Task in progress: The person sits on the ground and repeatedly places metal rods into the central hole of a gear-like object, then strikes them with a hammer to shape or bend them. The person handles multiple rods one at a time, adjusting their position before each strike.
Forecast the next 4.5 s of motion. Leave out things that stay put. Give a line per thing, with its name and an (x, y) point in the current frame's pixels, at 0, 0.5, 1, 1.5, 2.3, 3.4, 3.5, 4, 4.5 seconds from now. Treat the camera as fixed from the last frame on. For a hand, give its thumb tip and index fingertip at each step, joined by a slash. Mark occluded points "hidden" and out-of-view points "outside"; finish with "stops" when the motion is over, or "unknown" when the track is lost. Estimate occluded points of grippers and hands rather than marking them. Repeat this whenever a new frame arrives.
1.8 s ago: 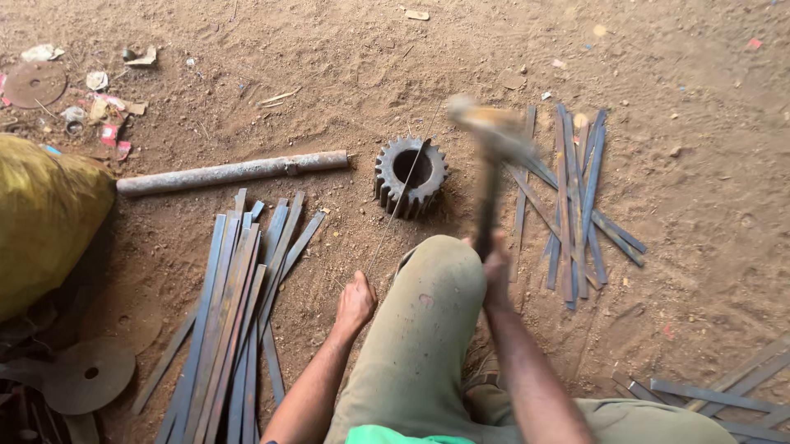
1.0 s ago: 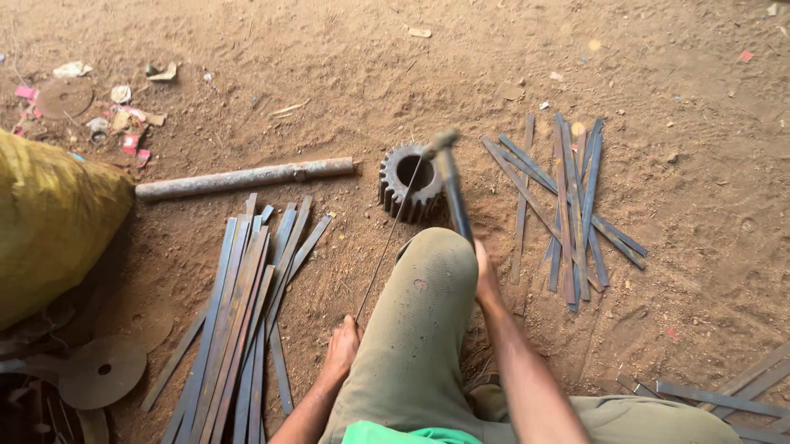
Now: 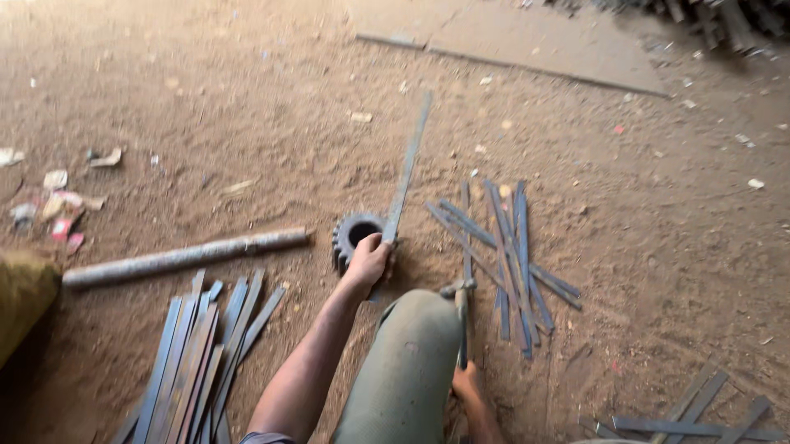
ball-peen hammer: (463, 324) (458, 311) (453, 312) (442, 281) (446, 204) (453, 309) (453, 313) (434, 303) (424, 271)
flat grey metal strip: (402, 191) (371, 232) (377, 207) (365, 220) (352, 263) (364, 231) (364, 231) (383, 214) (369, 224)
left hand: (394, 237)/(396, 245) (370, 252)/(379, 253) (377, 219)/(389, 223) (333, 297)/(334, 298) (326, 314)/(325, 322) (354, 291)/(363, 301) (360, 268)/(370, 276) (405, 241)/(391, 236) (355, 293)/(351, 300)
right hand: (444, 351)/(448, 362) (439, 365)/(456, 361) (435, 368)/(442, 362) (439, 336)/(443, 339) (435, 284)/(440, 284) (444, 351)/(457, 351) (445, 354)/(457, 358) (430, 357)/(440, 350) (438, 325)/(425, 332)

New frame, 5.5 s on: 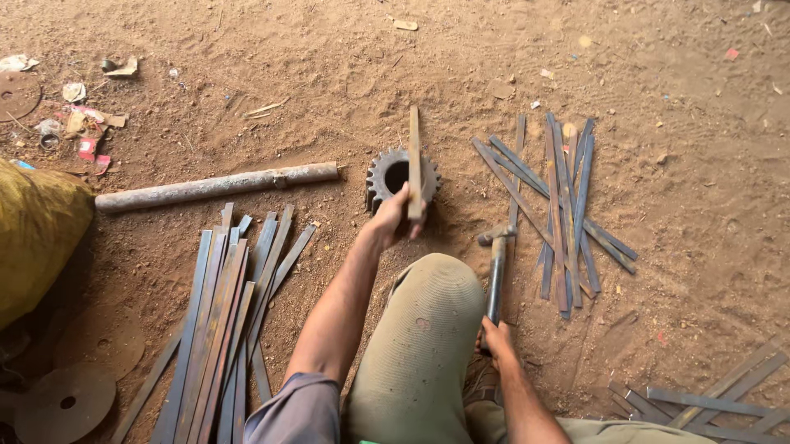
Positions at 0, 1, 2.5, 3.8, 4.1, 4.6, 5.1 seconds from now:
ball-peen hammer: (496, 277) (496, 275) (478, 238) (479, 212) (487, 196) (476, 166) (478, 211)
flat grey metal strip: (415, 164) (426, 144) (400, 174) (400, 162) (399, 187) (385, 219) (377, 217)
left hand: (404, 185)/(420, 211) (419, 162)/(437, 167) (377, 258)/(367, 257) (361, 246)/(360, 257) (360, 263)/(365, 291) (358, 321)/(346, 323) (349, 334)/(334, 330)
right hand: (479, 309)/(477, 322) (479, 304)/(479, 309) (471, 280)/(489, 261) (464, 274)/(470, 274) (474, 262)/(487, 232) (472, 247)/(483, 223) (462, 264)/(474, 255)

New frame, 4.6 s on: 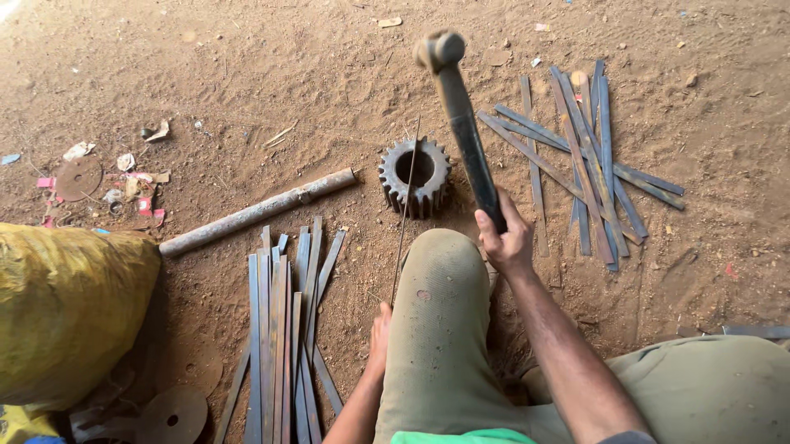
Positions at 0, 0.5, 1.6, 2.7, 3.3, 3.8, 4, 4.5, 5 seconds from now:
ball-peen hammer: (467, 136) (491, 181) (521, 209) (524, 207) (491, 167) (433, 180) (471, 136) (456, 144) (500, 214)
flat grey metal strip: (405, 212) (398, 212) (405, 187) (429, 153) (403, 188) (405, 196) (410, 187) (411, 217) (403, 206)
left hand: (401, 313)/(391, 317) (396, 327)/(382, 326) (411, 234)/(415, 238) (431, 173)/(458, 172) (397, 255)/(399, 263) (407, 263)/(395, 271) (411, 277)/(395, 286) (402, 327)/(390, 331) (394, 301)/(393, 307)
right hand: (481, 214)/(490, 190) (487, 236)/(499, 225) (495, 267)/(508, 255) (497, 265)/(502, 253) (501, 238)/(507, 229) (464, 233)/(467, 223) (486, 211)/(485, 207) (479, 210)/(483, 191) (499, 249)/(508, 247)

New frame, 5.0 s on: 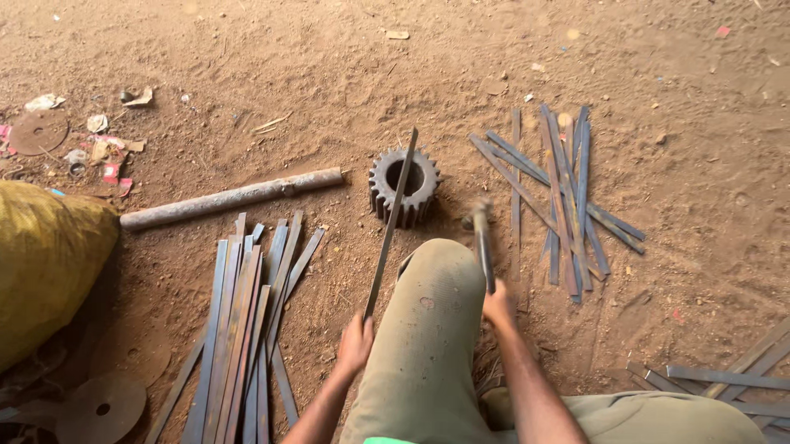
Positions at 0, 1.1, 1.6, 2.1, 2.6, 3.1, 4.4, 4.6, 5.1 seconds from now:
ball-peen hammer: (484, 247) (493, 261) (488, 256) (468, 229) hidden hidden (475, 256) (480, 256) (493, 260)
flat grey metal strip: (391, 224) (427, 164) (492, 181) (562, 200) stops
flat blue-grey metal strip: hidden hidden hidden hidden hidden (243, 375) (280, 337) (344, 239) (412, 152)
left hand: (370, 318)/(368, 324) (450, 180)/(452, 183) (365, 282)/(348, 274) (245, 438)/outside outside outside (278, 443)/(271, 439) (327, 338)/(328, 352) (409, 180)/(434, 186)
right hand: (479, 281)/(487, 280) (476, 296)/(487, 304) (471, 297)/(475, 297) (448, 285)/(443, 276) (435, 279)/(434, 268) (447, 290)/(449, 279) (458, 298)/(471, 302) (467, 299)/(474, 304) (480, 292)/(475, 296)

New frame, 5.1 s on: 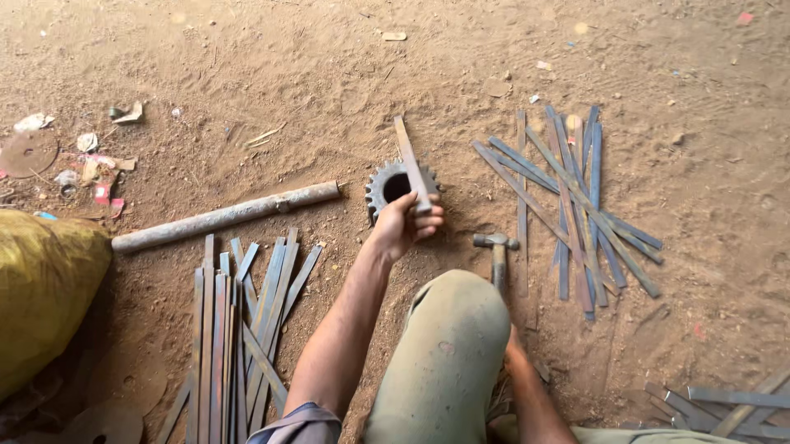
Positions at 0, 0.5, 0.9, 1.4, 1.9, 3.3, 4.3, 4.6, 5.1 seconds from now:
ball-peen hammer: (500, 271) (494, 248) (457, 208) (463, 153) (469, 217) (651, 297) (442, 226) (524, 239) (525, 279)
flat blue-grey metal strip: (412, 164) (406, 162) (405, 160) (401, 186) (406, 184) (423, 164) (406, 221) (406, 215) (411, 32)
left hand: (409, 194)/(436, 200) (410, 219)/(420, 228) (402, 243)/(407, 260) (393, 269)/(398, 287) (394, 267)/(396, 287) (401, 253)/(398, 257) (387, 317)/(384, 315) (400, 297)/(394, 308) (362, 139)/(395, 146)
right hand: (486, 306)/(481, 309) (484, 291)/(482, 294) (457, 267)/(461, 256) (452, 247)/(461, 226) (458, 314)/(474, 300) (525, 249)/(544, 239) (485, 276)/(478, 294) (504, 308)/(520, 302) (512, 318)/(526, 320)

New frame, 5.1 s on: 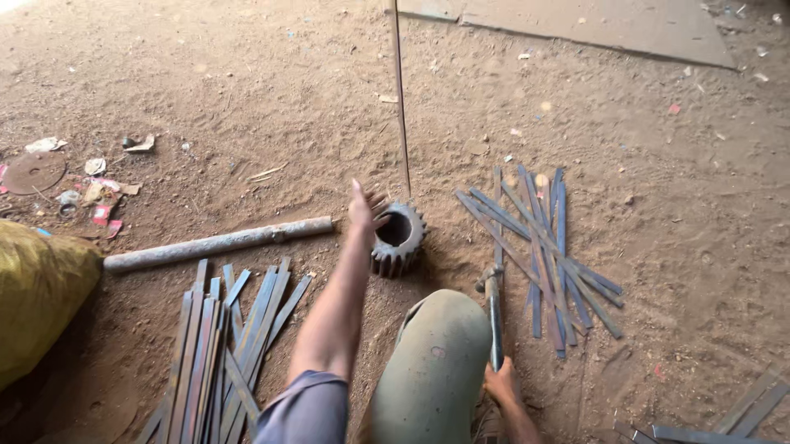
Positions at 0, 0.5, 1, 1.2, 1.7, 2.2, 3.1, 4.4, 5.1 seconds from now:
ball-peen hammer: (494, 314) (491, 320) (493, 313) (490, 317) (485, 317) (484, 302) (447, 218) (480, 313) (514, 241)
flat blue-grey metal strip: (400, 92) (385, 207) (393, 221) (404, 196) (407, 196) (391, 214) (381, 259) (415, 203) (396, 218)
left hand: (353, 177)/(379, 186) (378, 262)/(382, 269) (388, 254)/(401, 264) (397, 213)/(415, 215) (402, 204)/(420, 214) (377, 292)/(382, 305) (359, 353)/(364, 369) (412, 220)/(429, 224) (381, 307)/(374, 304)
right hand: (483, 352)/(496, 355) (477, 359)/(489, 363) (480, 355)/(485, 364) (478, 354)/(486, 362) (469, 349)/(484, 359) (485, 341)/(476, 348) (442, 281)/(454, 268) (478, 330)/(473, 339) (479, 299)/(484, 291)

